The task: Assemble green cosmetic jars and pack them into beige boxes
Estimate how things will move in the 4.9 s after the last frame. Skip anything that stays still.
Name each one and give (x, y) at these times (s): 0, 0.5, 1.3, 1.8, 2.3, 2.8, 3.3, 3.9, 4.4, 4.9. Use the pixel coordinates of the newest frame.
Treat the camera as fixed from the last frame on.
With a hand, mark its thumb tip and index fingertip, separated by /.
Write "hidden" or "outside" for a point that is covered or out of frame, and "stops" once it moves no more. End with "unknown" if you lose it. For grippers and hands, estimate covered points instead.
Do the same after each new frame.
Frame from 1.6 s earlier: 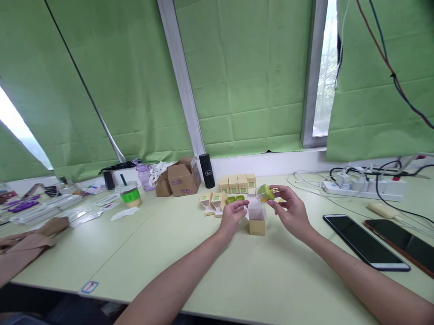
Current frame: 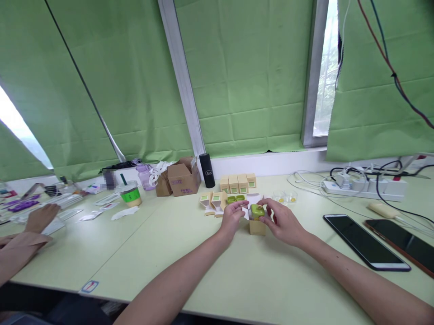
right hand: (263, 218)/(259, 209) (261, 214)/(257, 213) (258, 212)/(255, 216) (262, 209)/(258, 213) (268, 208)/(264, 204) (271, 213)/(264, 202) (270, 213)/(264, 202) (269, 211)/(265, 202) (267, 210)/(264, 202) (261, 209)/(261, 204)

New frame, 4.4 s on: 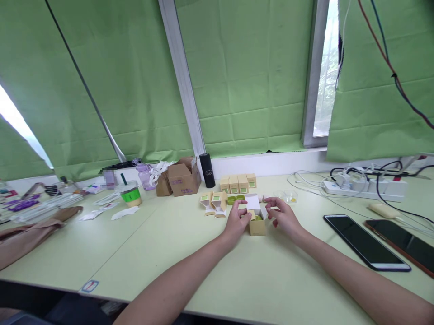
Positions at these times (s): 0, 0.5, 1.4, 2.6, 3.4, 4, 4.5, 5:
right hand: (268, 210)/(265, 202) (262, 209)/(262, 204) (258, 212)/(259, 205) (261, 208)/(261, 205) (261, 215)/(263, 215) (263, 219)/(263, 220) (264, 222)/(263, 221) (266, 221)/(264, 222)

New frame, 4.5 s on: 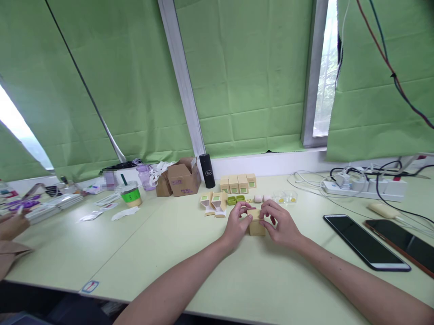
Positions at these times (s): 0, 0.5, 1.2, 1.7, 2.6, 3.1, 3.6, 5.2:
small beige box: (256, 224) (256, 224) (256, 220) (258, 215) (258, 214) (257, 205) (261, 181) (252, 186)
left hand: (253, 216)/(251, 209) (253, 218)/(252, 209) (248, 212)/(247, 205) (244, 211)/(244, 205) (244, 221)/(248, 217) stops
right hand: (263, 222)/(262, 221) (265, 222)/(263, 222) (263, 220)/(259, 207) (271, 211)/(268, 204) (266, 222)/(264, 206) (263, 210)/(259, 198) (262, 181)/(263, 177) (254, 191)/(255, 187)

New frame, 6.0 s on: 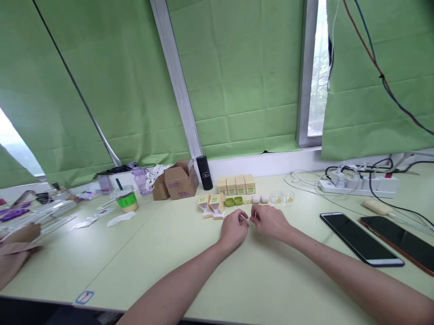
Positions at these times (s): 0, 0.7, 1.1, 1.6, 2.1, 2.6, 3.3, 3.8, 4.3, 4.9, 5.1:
green square jar shell: (238, 200) (238, 200) (242, 200) (244, 205) (252, 215) (252, 211) stops
left hand: (243, 223)/(248, 220) (236, 206)/(237, 203) (236, 205)/(238, 204) (238, 209)/(240, 208) (245, 224)/(248, 223) (241, 215)/(245, 206) (247, 215)/(248, 207) (247, 212)/(246, 204) (246, 209)/(245, 208) (247, 209)/(246, 212) (243, 208)/(245, 212)
right hand: (255, 217)/(255, 218) (259, 230)/(255, 229) (260, 230)/(255, 230) (261, 227)/(256, 226) (258, 221)/(255, 210) (257, 218)/(255, 207) (257, 214)/(255, 204) stops

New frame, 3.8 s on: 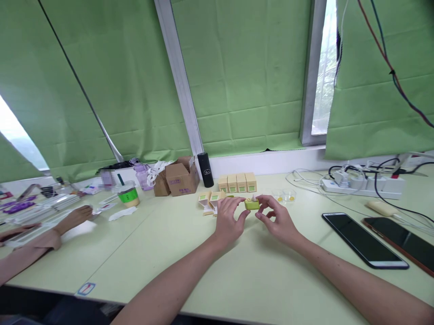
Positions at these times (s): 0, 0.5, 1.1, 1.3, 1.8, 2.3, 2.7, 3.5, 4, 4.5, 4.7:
green square jar shell: (252, 205) (251, 206) (251, 208) (251, 207) (253, 205) (252, 211) (243, 204) (238, 199) (238, 198) (241, 201) (243, 201)
left hand: (247, 210)/(246, 201) (247, 207)/(245, 205) (247, 207)/(246, 209) (243, 205)/(245, 209) (243, 211)/(246, 202) (244, 216)/(256, 205) (243, 211)/(243, 198) (241, 206)/(235, 193) (240, 205)/(234, 193) (243, 207)/(237, 194) (244, 209)/(239, 196)
right hand: (257, 212)/(256, 201) (258, 214)/(256, 199) (257, 214)/(253, 200) (256, 213)/(253, 200) (257, 212)/(255, 201) (254, 213)/(252, 205) (259, 209)/(253, 204) (252, 207)/(248, 207) (258, 218)/(252, 222) (255, 215)/(250, 218) (257, 206)/(256, 208)

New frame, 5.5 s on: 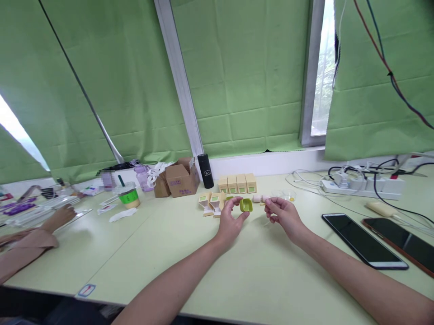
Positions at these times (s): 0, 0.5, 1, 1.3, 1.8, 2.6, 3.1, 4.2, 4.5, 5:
green square jar shell: (246, 205) (248, 207) (251, 209) (252, 210) (253, 213) (253, 214) (252, 212) (256, 209) (255, 211) (254, 212)
small gold ring piece: (264, 205) (263, 205) (257, 208) (254, 211) hidden hidden hidden hidden hidden hidden
left hand: (248, 212)/(243, 199) (249, 214)/(245, 200) (253, 217)/(249, 203) (254, 219)/(251, 204) (255, 221)/(252, 206) (255, 222)/(254, 207) (254, 220)/(252, 205) (248, 211)/(249, 212) (250, 211)/(250, 215) (250, 211)/(249, 215)
right hand: (265, 200)/(266, 206) (262, 204)/(262, 202) (262, 209)/(258, 207) (261, 211)/(256, 209) (261, 211)/(256, 212) (261, 212)/(256, 216) (261, 214)/(253, 211) (262, 215)/(255, 201) (262, 217)/(255, 204) (262, 217)/(254, 205)

